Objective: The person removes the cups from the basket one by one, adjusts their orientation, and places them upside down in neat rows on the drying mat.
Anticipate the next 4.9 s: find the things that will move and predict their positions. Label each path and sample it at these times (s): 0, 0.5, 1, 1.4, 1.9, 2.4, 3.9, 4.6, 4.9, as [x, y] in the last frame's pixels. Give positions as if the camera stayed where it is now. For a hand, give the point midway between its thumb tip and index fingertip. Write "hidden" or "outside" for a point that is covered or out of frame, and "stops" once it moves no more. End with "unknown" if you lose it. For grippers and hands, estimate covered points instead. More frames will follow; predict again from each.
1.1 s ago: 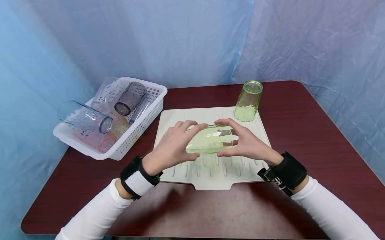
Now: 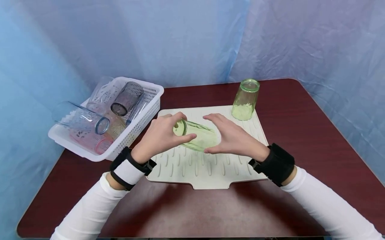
green faceted cup: [197, 135] [193, 136] [191, 131] [199, 114] [205, 103] [205, 103] stops
left hand: [191, 129] [193, 132] [191, 121] [172, 130] [166, 138] [163, 135] [110, 123] [109, 121] [108, 114]
right hand: [205, 134] [192, 140] [193, 134] [201, 113] [208, 105] [209, 105] [219, 114] [221, 117] [223, 118]

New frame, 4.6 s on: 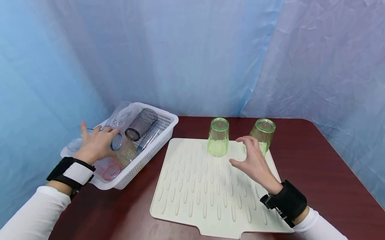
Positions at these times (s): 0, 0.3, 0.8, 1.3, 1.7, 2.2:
blue transparent cup: [99, 140] [102, 141] [111, 138] [126, 133] [150, 124] [178, 128]
left hand: [122, 143] [122, 137] [126, 132] [138, 126] [158, 117] [182, 117]
right hand: [235, 151] [236, 152] [242, 154] [246, 158] [249, 161] [252, 165]

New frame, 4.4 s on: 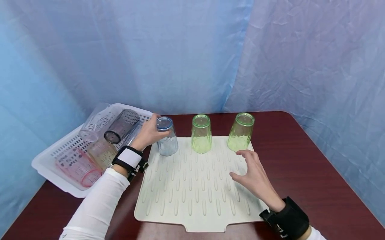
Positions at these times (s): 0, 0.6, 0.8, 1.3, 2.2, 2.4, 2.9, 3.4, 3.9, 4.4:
clear colorless cup: [96, 122] [96, 122] [96, 122] [96, 122] [95, 121] [93, 121] [87, 123] [90, 123] [104, 127] [145, 146]
left hand: [167, 125] [137, 118] [115, 117] [99, 121] [92, 124] [91, 123] [84, 121] [85, 120] [102, 122] [144, 141]
right hand: [235, 163] [229, 167] [227, 169] [227, 171] [229, 172] [230, 172] [231, 173] [229, 173] [225, 173] [201, 164]

